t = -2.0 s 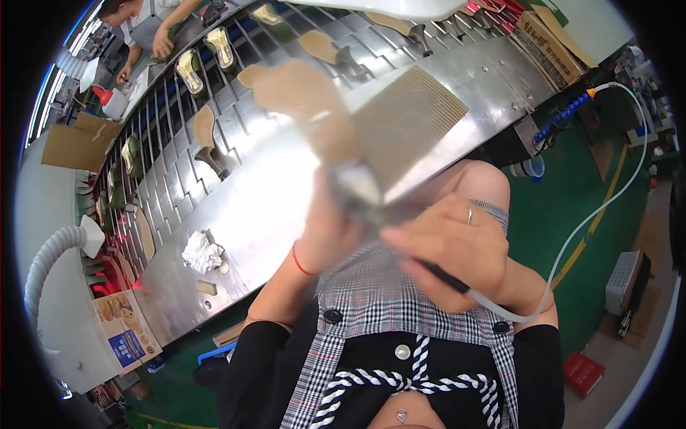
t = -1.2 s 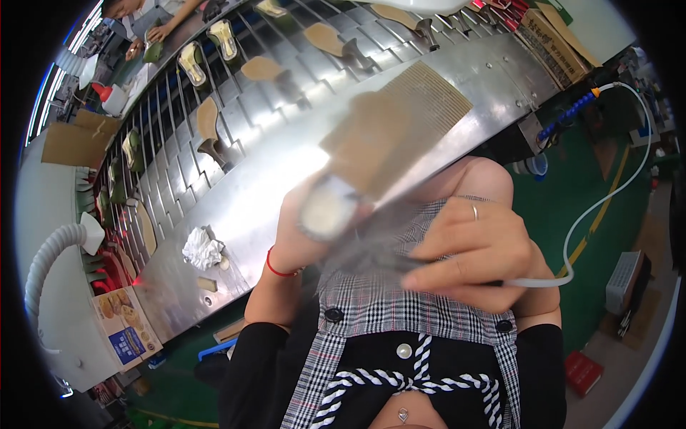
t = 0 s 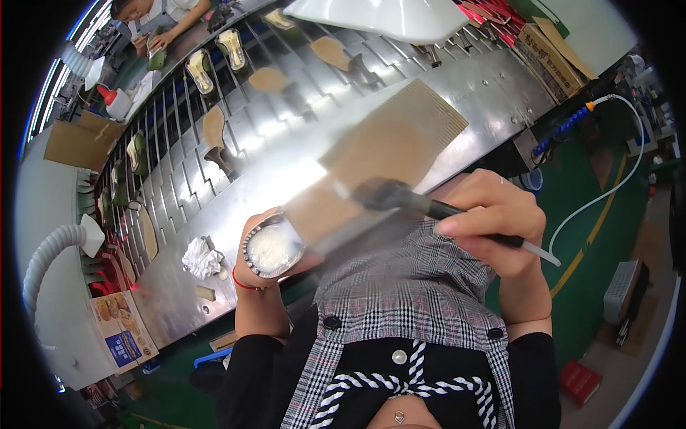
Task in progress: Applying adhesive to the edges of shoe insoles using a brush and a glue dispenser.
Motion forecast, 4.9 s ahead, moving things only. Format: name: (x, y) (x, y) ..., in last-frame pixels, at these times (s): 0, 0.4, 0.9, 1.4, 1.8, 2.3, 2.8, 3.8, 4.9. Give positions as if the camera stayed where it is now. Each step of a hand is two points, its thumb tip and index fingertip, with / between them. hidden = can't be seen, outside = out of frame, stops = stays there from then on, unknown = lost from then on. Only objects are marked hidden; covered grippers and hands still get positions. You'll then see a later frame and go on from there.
black glue brush with feed tube: (445, 212) (460, 218) (410, 200) (401, 176) (405, 165) (424, 154) (403, 192) (383, 265) (366, 302)
tan heeled shoe sole: (341, 195) (306, 184) (173, 182) (185, 163) stops
tan heeled shoe sole: (147, 233) (147, 233) (147, 233) (148, 225) (166, 219) (124, 214) (300, 188) (287, 176) (297, 189)
left hand: (311, 270)/(303, 209) (305, 242)/(295, 198) (192, 202)/(191, 202) (167, 228)/(158, 235) (177, 219)/(167, 229) (116, 223)/(115, 187) (281, 160)/(321, 139) (246, 148)/(285, 114) (256, 149)/(297, 113)
right hand: (454, 246)/(443, 228) (479, 247)/(463, 223) (429, 223)/(414, 201) (416, 191)/(402, 170) (417, 181)/(406, 158) (453, 154)/(427, 145) (412, 195)/(396, 176) (380, 277)/(364, 253) (382, 315)/(351, 306)

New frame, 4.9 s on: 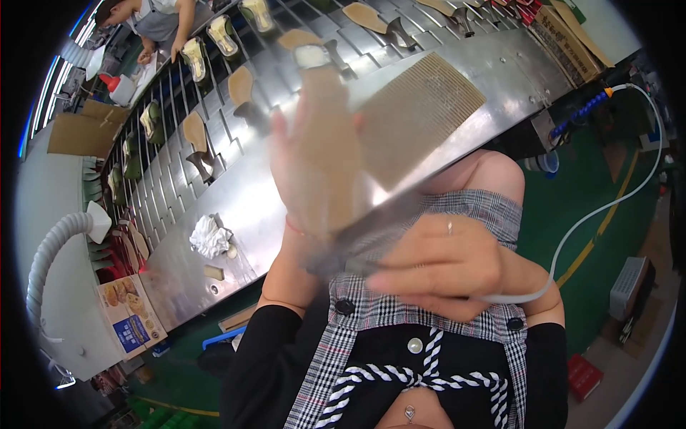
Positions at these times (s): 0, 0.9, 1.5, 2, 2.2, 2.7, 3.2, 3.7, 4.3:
black glue brush with feed tube: (391, 275) (423, 212) (452, 180) (470, 169) (480, 182) (458, 187) (413, 236) (414, 222) (421, 253)
tan heeled shoe sole: (325, 150) (329, 161) (334, 183) (339, 189) (342, 191) (326, 164) (346, 138) (363, 164) (349, 173)
left hand: (273, 116)/(317, 80) (282, 118)/(346, 95) (257, 139)/(341, 124) (243, 157)/(339, 140) (249, 160)/(340, 141) (316, 209)/(327, 149) (375, 209)/(351, 168) (359, 206)/(347, 181) (332, 224)/(318, 181)
right hand: (406, 289)/(376, 279) (439, 236)/(421, 215) (471, 217)/(454, 197) (489, 213)/(473, 182) (501, 220)/(486, 195) (471, 211)/(453, 189) (419, 250)/(403, 226) (435, 249)/(409, 229) (439, 269)/(414, 251)

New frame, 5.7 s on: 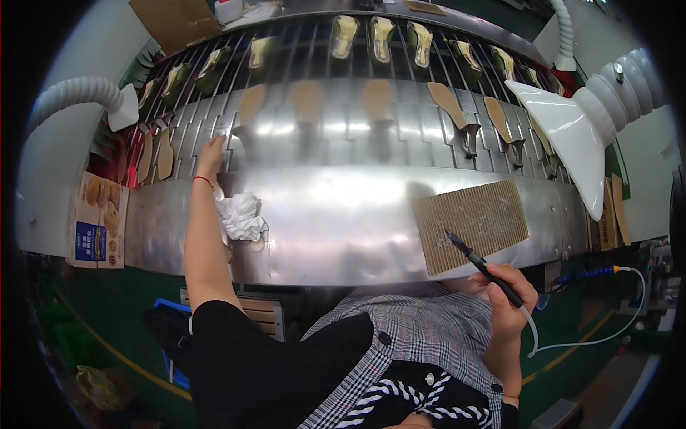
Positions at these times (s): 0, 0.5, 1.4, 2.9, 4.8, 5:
black glue brush with feed tube: (485, 269) (489, 255) (485, 271) (468, 351) (503, 329) (519, 314)
tan heeled shoe sole: (165, 154) (167, 150) (198, 151) (587, 313) (561, 309) (572, 315)
left hand: (223, 133)/(220, 134) (191, 154)/(169, 159) (205, 150)/(182, 149) (445, 201)/(476, 180) (455, 195)/(495, 219) (454, 195)/(501, 230)
right hand: (488, 288)/(488, 266) (494, 275)/(495, 254) (488, 286)/(489, 267) (461, 361)/(477, 345) (503, 349)/(507, 333) (517, 336)/(524, 318)

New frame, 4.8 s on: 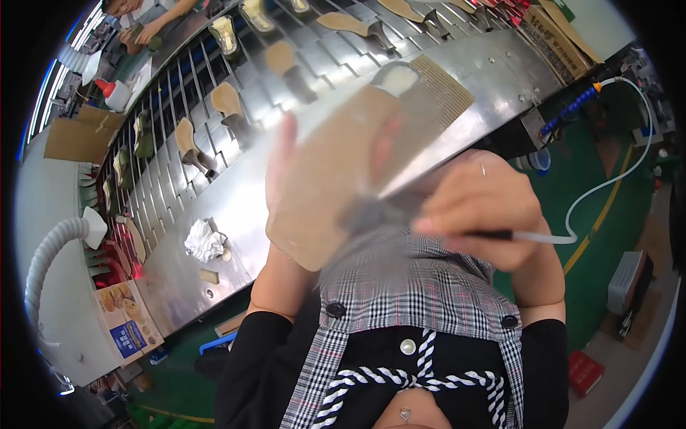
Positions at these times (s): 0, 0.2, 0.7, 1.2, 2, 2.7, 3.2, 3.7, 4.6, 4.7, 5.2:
black glue brush with feed tube: (423, 223) (434, 194) (452, 189) (468, 172) (432, 206) (421, 257) (427, 218) (453, 203) (414, 168) (404, 166) (380, 150)
tan heeled shoe sole: (332, 172) (332, 178) (332, 188) (329, 196) (320, 150) (351, 156) (358, 164) (354, 173) (150, 163) (162, 174) (162, 170)
tan heeled shoe sole: (136, 240) (136, 240) (136, 240) (136, 240) (136, 240) (136, 240) (136, 240) (136, 240) (136, 240) (136, 240) (137, 225)
left hand: (287, 115)/(368, 102) (279, 118)/(378, 108) (255, 136)/(361, 121) (247, 157)/(342, 134) (364, 212)/(355, 154) (370, 200)/(353, 169) (357, 224)/(348, 175) (334, 244)/(326, 189) (172, 176)/(171, 176) (174, 195)/(175, 196) (153, 227)/(149, 239)
right hand: (447, 247)/(425, 227) (455, 223)/(438, 198) (466, 234)/(452, 205) (478, 211)/(464, 177) (433, 227)/(423, 194) (428, 265)/(410, 249) (447, 245)/(430, 224) (472, 248)/(459, 222) (434, 184)/(421, 160) (423, 180)/(410, 158) (392, 158)/(385, 141)

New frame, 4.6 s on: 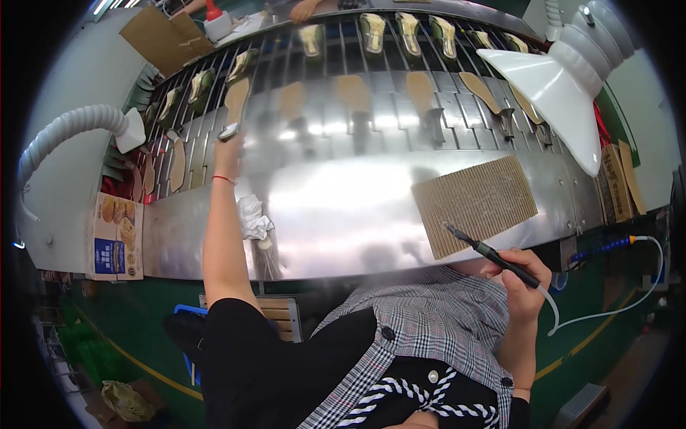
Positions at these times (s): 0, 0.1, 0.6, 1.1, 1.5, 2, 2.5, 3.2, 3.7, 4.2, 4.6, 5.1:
black glue brush with feed tube: (493, 255) (487, 250) (472, 228) (468, 228) (481, 241) (507, 241) (528, 248) (515, 248) (496, 244) (500, 246) (466, 277) (486, 284)
tan heeled shoe sole: (235, 107) (234, 123) (249, 118) stops
tan heeled shoe sole: (177, 163) (177, 163) (180, 152) (186, 152) (187, 152) (259, 139) (499, 226) (452, 256) (407, 235) (477, 216) (489, 220) (485, 217)
left hand: (245, 132)/(244, 131) (233, 149)/(232, 150) (193, 165)/(182, 172) (203, 167)/(179, 170) (195, 161)/(180, 170) (224, 151)/(262, 114) (398, 207)/(398, 140) (410, 249)/(398, 174) (362, 223)/(369, 180) (451, 196)/(458, 174) (397, 162)/(428, 141) (374, 151)/(411, 123)
right hand: (503, 274)/(499, 252) (497, 268)/(493, 247) (480, 240)/(477, 222) (477, 240)/(474, 221) (488, 255)/(485, 235) (513, 251)/(507, 232) (539, 259)/(531, 241) (535, 256)/(522, 243) (516, 250)/(500, 239) (503, 249)/(495, 232) (455, 294)/(473, 266) (484, 299)/(487, 268)

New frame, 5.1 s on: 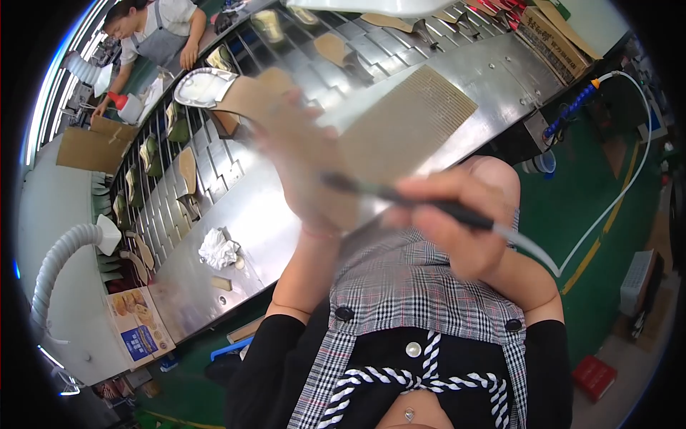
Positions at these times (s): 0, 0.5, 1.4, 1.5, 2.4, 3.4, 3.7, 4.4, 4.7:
black glue brush with feed tube: (409, 199) (382, 247) (397, 232) (391, 232) (427, 240) (457, 171) (461, 169) (455, 181) (432, 211)
tan heeled shoe sole: (287, 139) (292, 136) (298, 155) (302, 154) (332, 170) (339, 195) (336, 203) (325, 190) (349, 151)
left hand: (254, 143)/(279, 99) (276, 129)/(287, 100) (253, 136)/(285, 102) (256, 135)/(292, 100) (296, 131)/(354, 120) (256, 167)/(342, 144) (257, 175)/(330, 147) (282, 211)/(324, 173) (377, 227)/(360, 166)
right hand: (417, 216)/(400, 183) (393, 240)/(389, 204) (410, 247)/(390, 220) (405, 247)/(381, 225) (436, 238)/(418, 223) (475, 207)/(464, 180) (483, 192)/(470, 169) (474, 201)/(449, 177) (434, 231)/(424, 203)

